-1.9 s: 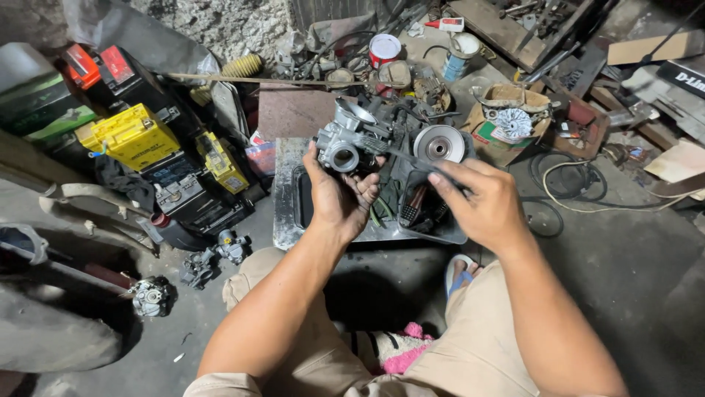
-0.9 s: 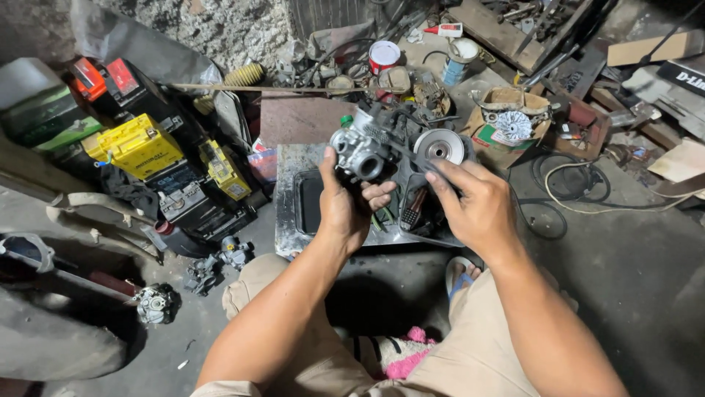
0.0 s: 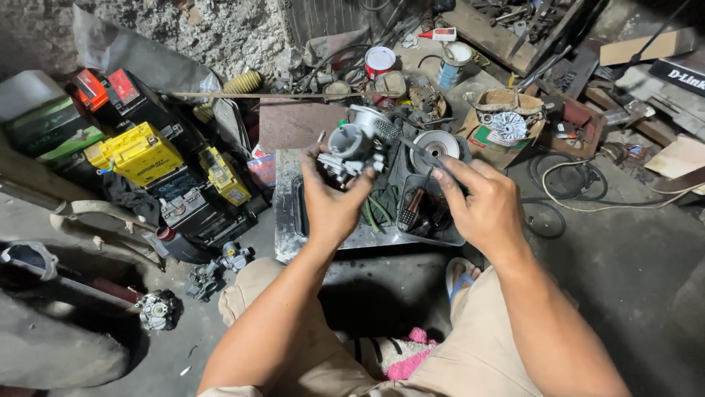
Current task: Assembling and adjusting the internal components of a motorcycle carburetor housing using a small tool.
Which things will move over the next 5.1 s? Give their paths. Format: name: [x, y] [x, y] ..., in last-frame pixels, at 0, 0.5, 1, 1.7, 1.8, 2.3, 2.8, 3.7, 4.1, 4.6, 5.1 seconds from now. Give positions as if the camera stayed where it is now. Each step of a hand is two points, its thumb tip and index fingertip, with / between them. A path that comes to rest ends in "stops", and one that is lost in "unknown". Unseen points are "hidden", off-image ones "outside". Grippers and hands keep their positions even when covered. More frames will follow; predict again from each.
silver metal carburetor: [352, 148] [378, 151] [420, 168] [389, 168] [372, 158] [360, 155] [361, 161] [355, 151] [371, 152] [407, 167] [417, 170]
gray toothbrush: [427, 157] [429, 152] [448, 136] [437, 139] [442, 154] [426, 164] [422, 169] [429, 168] [429, 166] [445, 148] [454, 154]
left hand: [374, 170]/[327, 146] [379, 191]/[366, 165] [401, 211]/[410, 187] [368, 158]/[386, 170] [352, 151]/[371, 164] [355, 161]/[337, 154] [391, 183]/[345, 144] [373, 182]/[330, 133] [380, 183]/[350, 137] [398, 201]/[393, 152] [429, 238]/[372, 133]
right hand: [441, 171]/[439, 162] [442, 167]/[437, 155] [438, 165]/[441, 180] [452, 160]/[448, 161] [449, 159]/[450, 158] [444, 177]/[452, 172] [430, 178]/[434, 175] [444, 175]/[447, 177] [437, 174]/[441, 174] [435, 168]/[440, 162] [459, 165]/[463, 179]

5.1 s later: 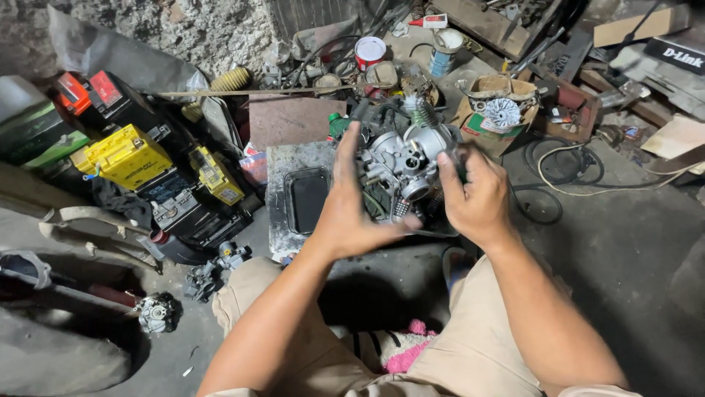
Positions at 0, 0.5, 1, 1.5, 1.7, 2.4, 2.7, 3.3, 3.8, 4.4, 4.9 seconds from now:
silver metal carburetor: [404, 160] [364, 146] [354, 145] [354, 145] [358, 148] [365, 147] [348, 143] [350, 144] [356, 147] [369, 145] [372, 142]
gray toothbrush: [441, 141] [421, 138] [409, 150] [418, 161] [424, 156] [430, 151] [429, 154] [416, 161] [428, 156] stops
left hand: [418, 228]/[356, 124] [358, 152]/[360, 160] [363, 164]/[333, 149] [374, 168]/[338, 144] [377, 177]/[340, 147] [369, 180]/[366, 149] [363, 176]/[330, 142] [373, 170]/[330, 139] [377, 178]/[336, 142] [368, 176]/[362, 152] [370, 175]/[379, 161]
right hand: [446, 153]/[451, 167] [438, 154]/[428, 150] [423, 159]/[424, 156] [425, 169]/[427, 167] [431, 168]/[433, 162] [441, 168]/[444, 161] [437, 166]/[439, 162] [428, 172]/[428, 172] [440, 168]/[441, 163] [445, 166]/[447, 157] [448, 170]/[453, 162]

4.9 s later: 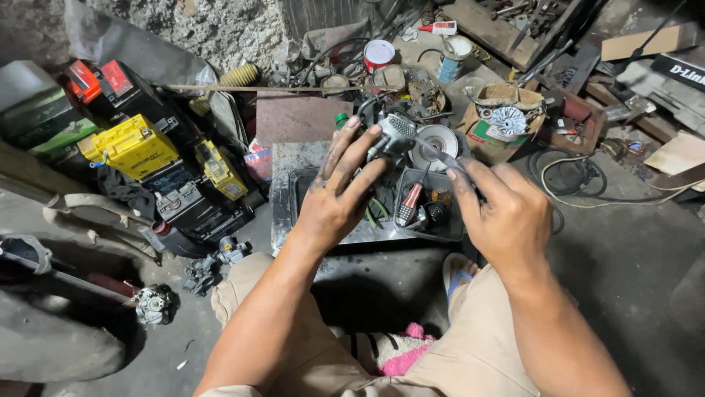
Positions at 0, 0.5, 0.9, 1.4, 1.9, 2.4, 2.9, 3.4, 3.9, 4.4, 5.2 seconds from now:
silver metal carburetor: [383, 141] [383, 140] [379, 140] [376, 140] [370, 146] [368, 147] [350, 142] [362, 147] [365, 147] [373, 152] [384, 153]
gray toothbrush: [443, 158] [445, 164] [432, 172] [435, 171] [429, 167] [430, 161] [428, 167] [421, 172] [426, 173] [429, 166] [439, 168]
left hand: [380, 174]/[389, 160] [374, 168]/[381, 153] [373, 167]/[386, 154] [370, 165]/[381, 145] [365, 173]/[346, 129] [364, 172]/[353, 131] [356, 165]/[323, 120] [376, 169]/[337, 133] [379, 172]/[341, 130] [376, 187]/[356, 138] [384, 175]/[405, 156]
right hand: [457, 173]/[463, 165] [455, 183]/[464, 178] [442, 187]/[448, 181] [445, 185]/[452, 182] [436, 177]/[438, 176] [442, 178]/[447, 172] [435, 179]/[443, 177] [423, 185]/[431, 182] [430, 184]/[437, 180] [437, 182]/[441, 176] [449, 183]/[455, 177]

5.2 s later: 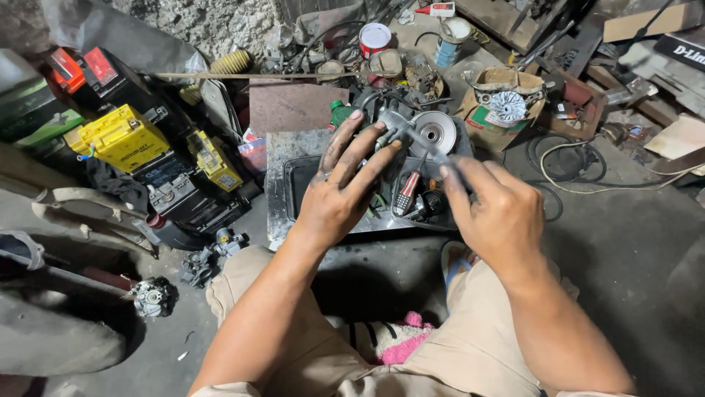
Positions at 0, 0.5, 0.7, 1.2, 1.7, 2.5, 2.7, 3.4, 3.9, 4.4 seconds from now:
silver metal carburetor: [380, 141] [367, 139] [365, 139] [354, 135] [361, 136] [371, 143] [373, 153] [376, 145] stops
gray toothbrush: [437, 157] [435, 151] [437, 151] [430, 157] [426, 167] [426, 182] [428, 182] [428, 185] [428, 179] [429, 187]
left hand: [380, 164]/[401, 144] [371, 166]/[342, 114] [368, 166]/[338, 114] [363, 160]/[325, 108] [362, 170]/[336, 112] [369, 177]/[377, 122] [368, 191]/[387, 135] [367, 180]/[381, 127] [368, 181]/[387, 136] [361, 177]/[381, 131]
right hand: [448, 172]/[454, 165] [444, 168]/[447, 167] [448, 166]/[450, 164] [442, 170]/[448, 167] [437, 177]/[444, 175] [441, 205]/[449, 188] [439, 190]/[452, 188] [446, 192]/[456, 202] [446, 184]/[457, 188] [428, 206]/[465, 207]

